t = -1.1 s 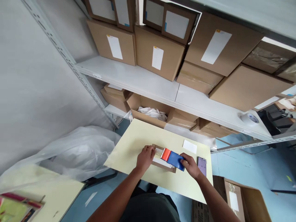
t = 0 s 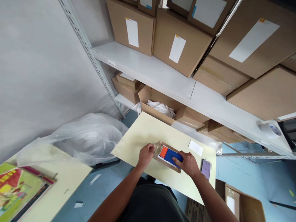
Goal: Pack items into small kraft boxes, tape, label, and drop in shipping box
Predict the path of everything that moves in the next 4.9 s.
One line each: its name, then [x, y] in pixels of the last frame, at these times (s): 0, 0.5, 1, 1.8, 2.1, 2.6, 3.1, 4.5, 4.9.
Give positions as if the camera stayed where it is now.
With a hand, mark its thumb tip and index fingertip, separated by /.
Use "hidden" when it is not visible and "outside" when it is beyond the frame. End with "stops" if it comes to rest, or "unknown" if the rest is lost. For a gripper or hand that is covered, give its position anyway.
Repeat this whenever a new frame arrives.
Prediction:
small kraft box: [167, 157] [167, 157] [169, 156] [170, 156] [170, 155] [170, 155] [169, 154] [158, 152] [159, 148]
orange and blue tape dispenser: [171, 156] [170, 153] [171, 156] [195, 168] [195, 169] [200, 174] [194, 175] [198, 171] [193, 171]
left hand: [153, 147]/[155, 148] [154, 145]/[154, 146] [162, 158]/[163, 143] [164, 158]/[164, 141] [172, 167]/[179, 152] [172, 168]/[178, 152] [171, 166]/[178, 152] [169, 136]/[167, 132] [170, 137]/[168, 131]
right hand: [175, 158]/[177, 156] [172, 155]/[176, 156] [171, 156]/[174, 156] [192, 170]/[198, 173] [192, 170]/[197, 172] [197, 176]/[201, 178] [191, 173]/[194, 175] [198, 179]/[195, 179] [192, 182]/[191, 179]

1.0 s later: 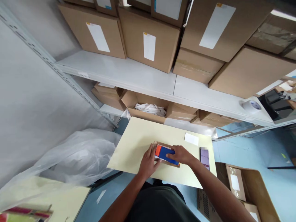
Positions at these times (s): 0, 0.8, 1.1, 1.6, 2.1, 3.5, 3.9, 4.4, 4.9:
small kraft box: [166, 155] [167, 154] [167, 153] [167, 153] [166, 152] [155, 153] [155, 150] stops
orange and blue tape dispenser: [167, 154] [192, 159] [192, 160] [198, 163] [194, 166] [196, 162] [191, 163] [183, 167] [185, 164]
left hand: [160, 158]/[157, 144] [162, 157]/[158, 141] [171, 164]/[175, 148] [171, 165]/[174, 148] [171, 163]/[174, 148] [162, 135]/[160, 132] [163, 135]/[160, 130] [186, 153]/[180, 155] [176, 140]/[169, 144]
right hand: [167, 155]/[170, 154] [190, 162]/[196, 163] [190, 162]/[195, 162] [196, 166]/[201, 166] [190, 165]/[194, 166] [197, 169]/[195, 170] [192, 173]/[190, 171] [185, 178]/[183, 169] [185, 172]/[182, 163]

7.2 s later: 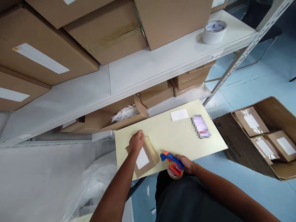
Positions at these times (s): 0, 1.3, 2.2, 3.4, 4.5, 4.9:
small kraft box: [143, 157] [142, 146] [138, 144] [140, 147] [145, 142] [140, 145]
orange and blue tape dispenser: [173, 164] [174, 149] [173, 151] [171, 153] [172, 140] [175, 156]
left hand: [143, 135]/[143, 133] [158, 141]/[155, 139] [156, 147]/[158, 137] [154, 152]/[155, 140] [156, 130]/[156, 132] [143, 128]/[144, 128]
right hand: [174, 154]/[171, 160] [174, 140]/[171, 144] [174, 143]/[170, 147] [172, 144]/[170, 149] [174, 134]/[171, 138] [176, 148]/[173, 153]

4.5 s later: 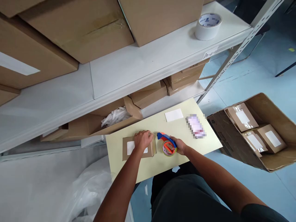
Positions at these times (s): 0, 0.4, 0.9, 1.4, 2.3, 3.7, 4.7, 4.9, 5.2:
small kraft box: [139, 147] [134, 150] [133, 151] [137, 152] [135, 155] [135, 153] [139, 153] [135, 151] [142, 150]
orange and blue tape dispenser: [167, 144] [172, 160] [173, 161] [165, 154] [167, 150] [125, 49] [128, 60] stops
left hand: [150, 134]/[150, 135] [136, 132]/[138, 132] [150, 150]/[152, 139] [149, 140]/[149, 139] [151, 143]/[150, 142] [154, 148]/[157, 146] [123, 151]/[126, 151] [117, 161]/[122, 153] [129, 161]/[129, 157]
right hand: [170, 137]/[167, 141] [172, 151]/[169, 156] [172, 152]/[169, 156] [167, 146]/[164, 151] [162, 142]/[166, 145] [135, 68]/[135, 59] [152, 155]/[153, 147] [156, 156]/[153, 147] [161, 156]/[158, 149]

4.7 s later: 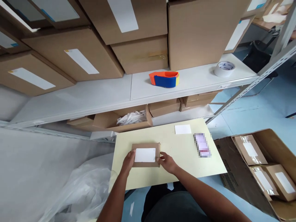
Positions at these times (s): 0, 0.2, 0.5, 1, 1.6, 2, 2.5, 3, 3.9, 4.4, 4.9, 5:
white adhesive label: [183, 129] [183, 129] [183, 129] [183, 129] [180, 132] [179, 133] [171, 133] [168, 132] [153, 136] [125, 151] [120, 147] [118, 147]
left hand: [133, 149]/[135, 150] [127, 156]/[131, 150] [136, 160]/[135, 157] [167, 147]/[169, 142] [178, 137]/[177, 138] [180, 131]/[178, 133] [168, 131]/[168, 129] [163, 130]/[162, 128] [143, 134]/[144, 131] [107, 150]/[113, 142] [100, 166]/[107, 158] [98, 167]/[105, 160]
right hand: [159, 160]/[160, 153] [162, 161]/[161, 152] [167, 163]/[164, 156] [181, 138]/[181, 130] [188, 144]/[187, 139] [185, 138]/[186, 132] [181, 135]/[177, 131] [178, 134]/[176, 127] [174, 130]/[173, 127] [135, 143]/[139, 144] [99, 159]/[106, 160] [96, 162]/[102, 163]

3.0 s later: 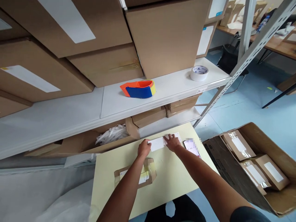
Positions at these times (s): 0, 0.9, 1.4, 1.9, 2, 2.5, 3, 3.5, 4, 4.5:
white adhesive label: [157, 144] [134, 156] [80, 200] [54, 208] [51, 208] outside outside outside outside [120, 194]
label backing paper: hidden hidden hidden hidden hidden [86, 188] [98, 136] hidden hidden hidden
left hand: [150, 143]/[149, 141] [122, 157]/[124, 152] [65, 196]/[79, 179] outside/[66, 207] outside/[63, 211] outside outside outside outside/[105, 206] [115, 195]/[120, 187]
right hand: [167, 145]/[164, 137] [161, 142]/[160, 138] [104, 178]/[112, 176] [47, 217]/[63, 212] outside/[58, 218] [89, 183]/[103, 179] [103, 141]/[105, 138] outside outside [128, 192]/[134, 183]

